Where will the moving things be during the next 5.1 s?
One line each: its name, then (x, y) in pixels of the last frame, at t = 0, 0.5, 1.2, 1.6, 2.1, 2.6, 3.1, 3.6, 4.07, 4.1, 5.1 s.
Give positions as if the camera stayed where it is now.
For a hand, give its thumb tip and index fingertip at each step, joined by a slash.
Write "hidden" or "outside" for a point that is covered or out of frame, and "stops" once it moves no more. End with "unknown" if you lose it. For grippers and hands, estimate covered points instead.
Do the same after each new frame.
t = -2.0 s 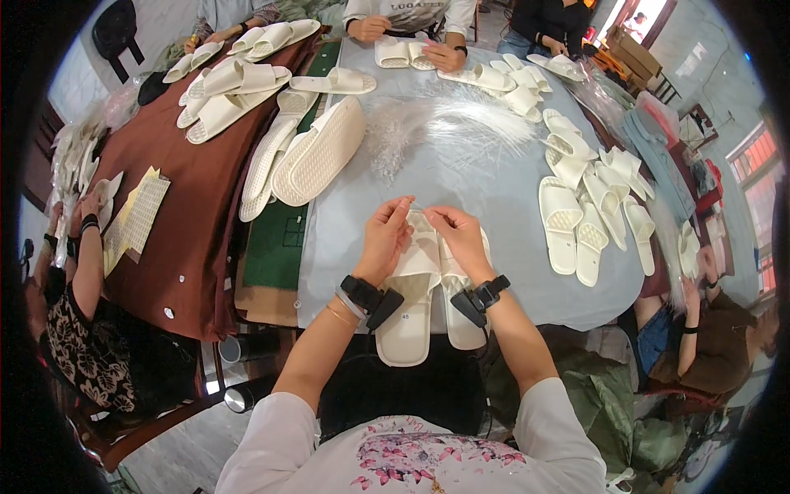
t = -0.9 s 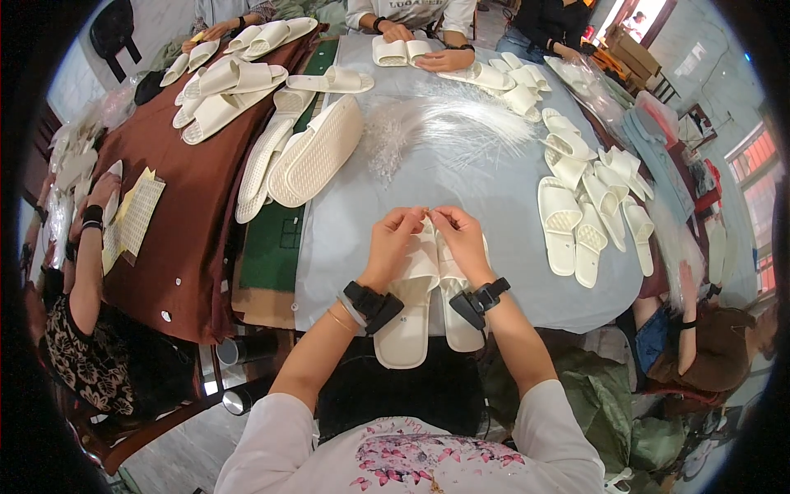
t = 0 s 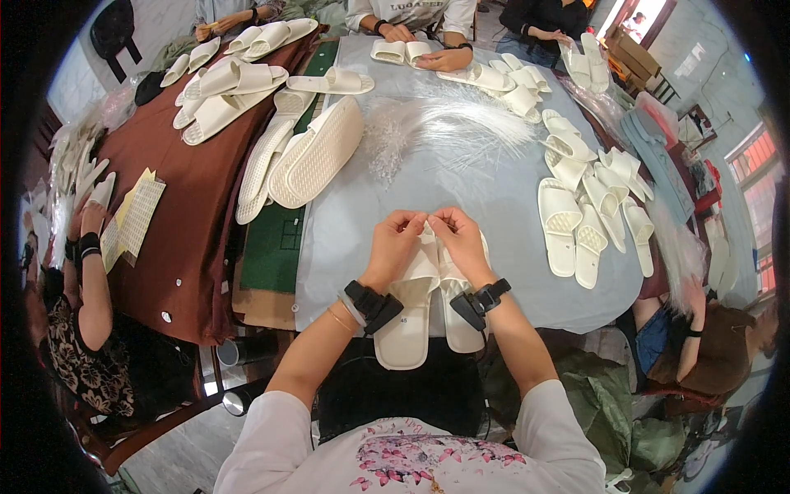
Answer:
cream slide slipper: (409, 296) (409, 296) (409, 296) (409, 296) (409, 296) (409, 296) (409, 296) (429, 292) (552, 248) stops
cream slide slipper: (459, 291) (459, 291) (459, 291) (459, 291) (459, 291) (459, 291) (468, 277) (475, 259) (585, 242) stops
cream slide slipper: (318, 153) (318, 153) (318, 153) (318, 153) (318, 153) (318, 153) (318, 153) (318, 153) (318, 153) (318, 153) (337, 266)
cream slide slipper: (288, 161) (288, 161) (288, 161) (288, 161) (288, 161) (288, 161) (288, 161) (288, 161) (288, 161) (288, 161) (367, 241)
left hand: (421, 217)/(423, 219) (419, 214)/(422, 216) (415, 218)/(418, 221) (411, 215)/(415, 219) (409, 217)/(411, 220) (427, 216)/(427, 216) (254, 238)/(259, 220) (334, 297)/(331, 284) (328, 223)/(303, 207) (325, 219)/(297, 204) (332, 318)/(331, 311)
right hand: (433, 220)/(432, 222) (433, 219)/(433, 220) (430, 221)/(430, 220) (427, 220)/(429, 220) (427, 221)/(426, 222) (445, 209)/(447, 204) (444, 317)/(460, 291) (452, 278)/(464, 266) (568, 239)/(580, 229) (570, 238)/(584, 228) (415, 322)/(425, 279)

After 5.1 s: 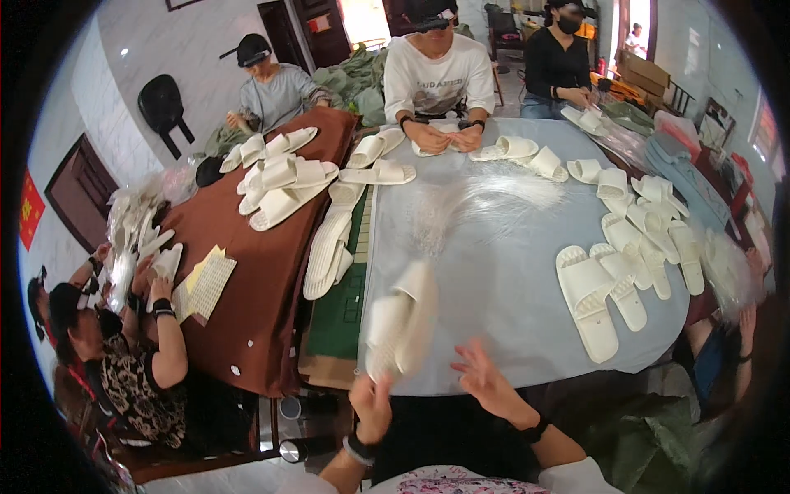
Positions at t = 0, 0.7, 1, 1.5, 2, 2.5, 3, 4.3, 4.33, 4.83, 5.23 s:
cream slide slipper: (393, 331) (511, 396) (501, 382) (426, 330) (375, 359) (408, 357) (455, 358) stops
cream slide slipper: (417, 309) (563, 310) (619, 325) (486, 362) (441, 353) (462, 352) (512, 343) (505, 343) stops
left hand: (389, 375)/(388, 369) (463, 443)/(483, 422) (425, 398)/(446, 386) (396, 341)/(388, 326) (370, 368)/(352, 343) (397, 367)/(380, 340) (436, 366)/(422, 340) (494, 442)/(506, 442) (494, 442)/(504, 443) (494, 441)/(499, 435) (494, 443)/(502, 435)
right hand: (463, 376)/(473, 340) (575, 344)/(550, 323) (613, 363)/(608, 326) (545, 397)/(485, 375) (447, 381)/(448, 366) (486, 349)/(487, 334) (534, 347)/(537, 333) (542, 408)/(545, 403) (545, 409)/(548, 403) (536, 414)/(538, 409) (523, 413)/(527, 411)

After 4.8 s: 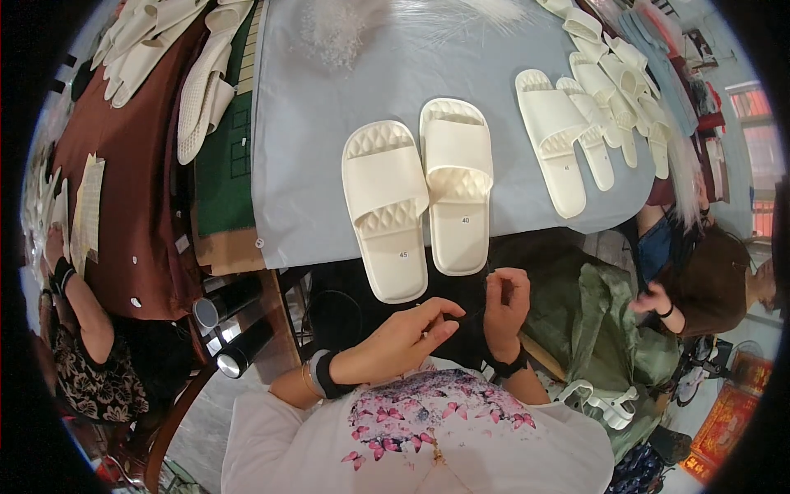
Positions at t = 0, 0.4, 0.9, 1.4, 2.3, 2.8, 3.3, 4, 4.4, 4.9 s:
thin clear plastic tie: (491, 269) (477, 266) (459, 214) (421, 238) (442, 168) (411, 128) (391, 147) (423, 123) (409, 126) (402, 125)
left hand: (453, 326)/(457, 314) (453, 328)/(459, 313) (435, 235)/(436, 220) (408, 219)/(415, 204) (396, 206)/(413, 207) (400, 194)/(417, 199) (401, 181)/(408, 176) (429, 133)/(422, 122) (390, 119)/(399, 119) (385, 122)/(393, 118)
right hand: (494, 279)/(497, 273) (478, 276)/(483, 273) (485, 207)/(488, 199) (431, 261)/(431, 246) (473, 137)/(476, 136) (408, 89)/(417, 88) (383, 146)/(384, 146) (443, 113)/(433, 112) (432, 130)/(428, 124) (413, 136)/(414, 128)

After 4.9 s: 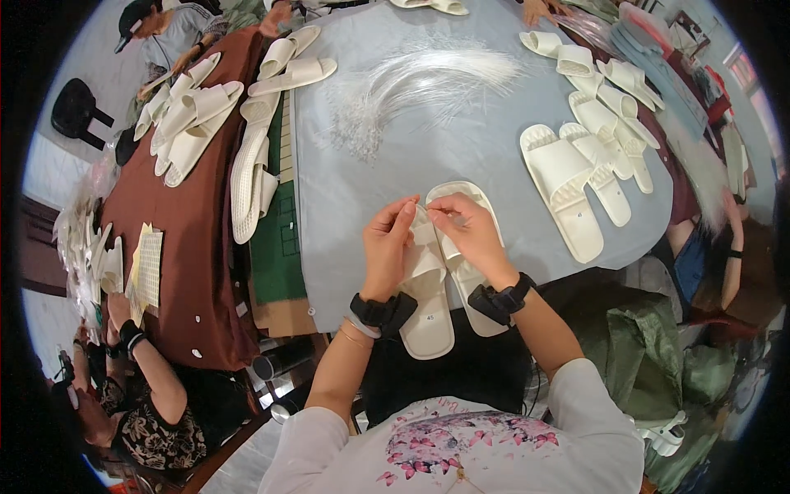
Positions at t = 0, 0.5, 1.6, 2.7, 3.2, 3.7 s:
left hand: (408, 206)/(415, 201) (420, 213)/(424, 207) (420, 213)/(421, 213) (421, 213)/(422, 214) (423, 212)/(424, 215) (428, 213)/(427, 215)

